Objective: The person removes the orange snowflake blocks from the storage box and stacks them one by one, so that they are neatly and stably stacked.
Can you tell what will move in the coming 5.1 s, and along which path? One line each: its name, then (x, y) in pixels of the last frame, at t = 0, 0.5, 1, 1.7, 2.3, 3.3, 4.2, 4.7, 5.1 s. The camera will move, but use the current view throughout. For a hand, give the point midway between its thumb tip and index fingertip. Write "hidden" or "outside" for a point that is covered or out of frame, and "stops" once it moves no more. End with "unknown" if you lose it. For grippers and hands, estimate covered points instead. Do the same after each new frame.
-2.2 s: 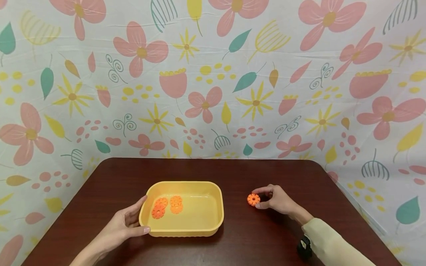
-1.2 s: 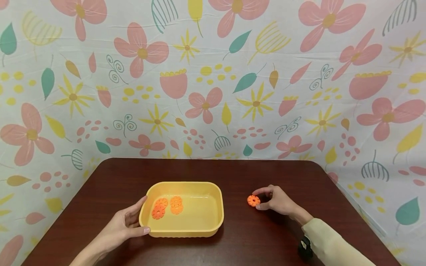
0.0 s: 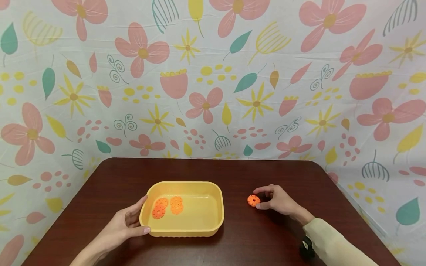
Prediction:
right hand: (262, 199) (250, 198) (230, 198) (198, 204) (187, 208) (182, 208) (184, 211) stops

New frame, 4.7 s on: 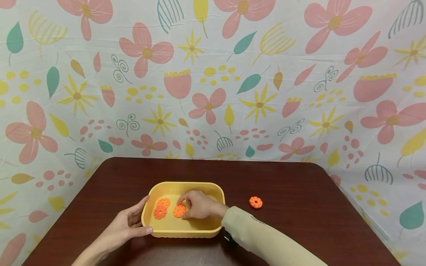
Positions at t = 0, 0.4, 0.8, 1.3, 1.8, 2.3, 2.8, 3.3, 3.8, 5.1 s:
orange snowflake block: (180, 211) (180, 210) (180, 208) (181, 209) (184, 207) (192, 200) (215, 192) (232, 193) (246, 195) (257, 200)
right hand: (187, 212) (187, 212) (187, 211) (189, 211) (191, 209) (200, 202) (220, 194) (239, 194) (253, 196) (264, 201)

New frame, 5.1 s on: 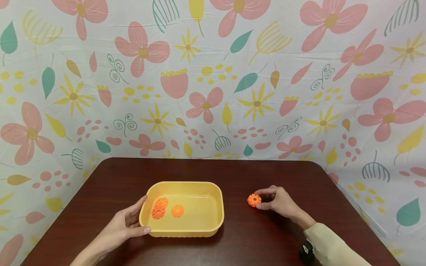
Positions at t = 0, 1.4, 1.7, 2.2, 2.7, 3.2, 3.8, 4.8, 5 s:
right hand: (262, 200) (262, 200) (262, 200) (260, 199) (241, 198) (209, 201) (190, 209) (184, 212) (185, 212)

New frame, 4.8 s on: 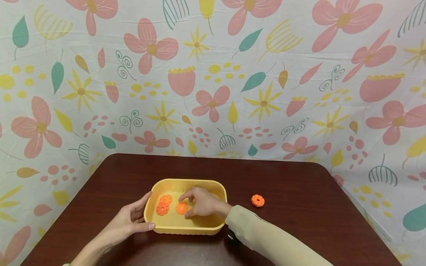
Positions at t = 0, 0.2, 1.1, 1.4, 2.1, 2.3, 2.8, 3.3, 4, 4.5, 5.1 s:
orange snowflake block: (182, 208) (182, 208) (183, 210) (183, 209) (183, 209) (183, 210) (183, 207) (189, 204) (197, 201) (203, 200) (213, 198)
right hand: (189, 210) (189, 210) (191, 212) (190, 210) (190, 211) (190, 211) (190, 208) (196, 205) (204, 202) (210, 201) (219, 199)

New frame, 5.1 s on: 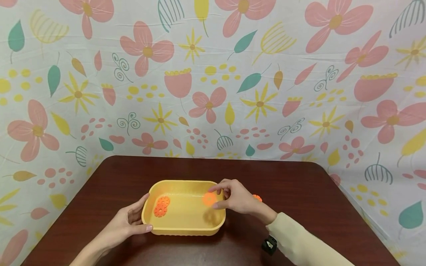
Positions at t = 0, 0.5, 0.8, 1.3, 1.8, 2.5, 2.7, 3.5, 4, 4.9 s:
orange snowflake block: (210, 199) (219, 199) (224, 198) (237, 197) (253, 196) (258, 198) stops
right hand: (217, 200) (226, 200) (231, 200) (244, 199) (261, 197) (266, 198) stops

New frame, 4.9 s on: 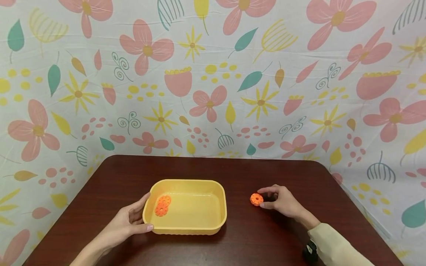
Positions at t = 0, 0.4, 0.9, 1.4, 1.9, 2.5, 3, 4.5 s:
right hand: (265, 199) (261, 197) (238, 197) (213, 202) (189, 210) (184, 207) (181, 201) (169, 210)

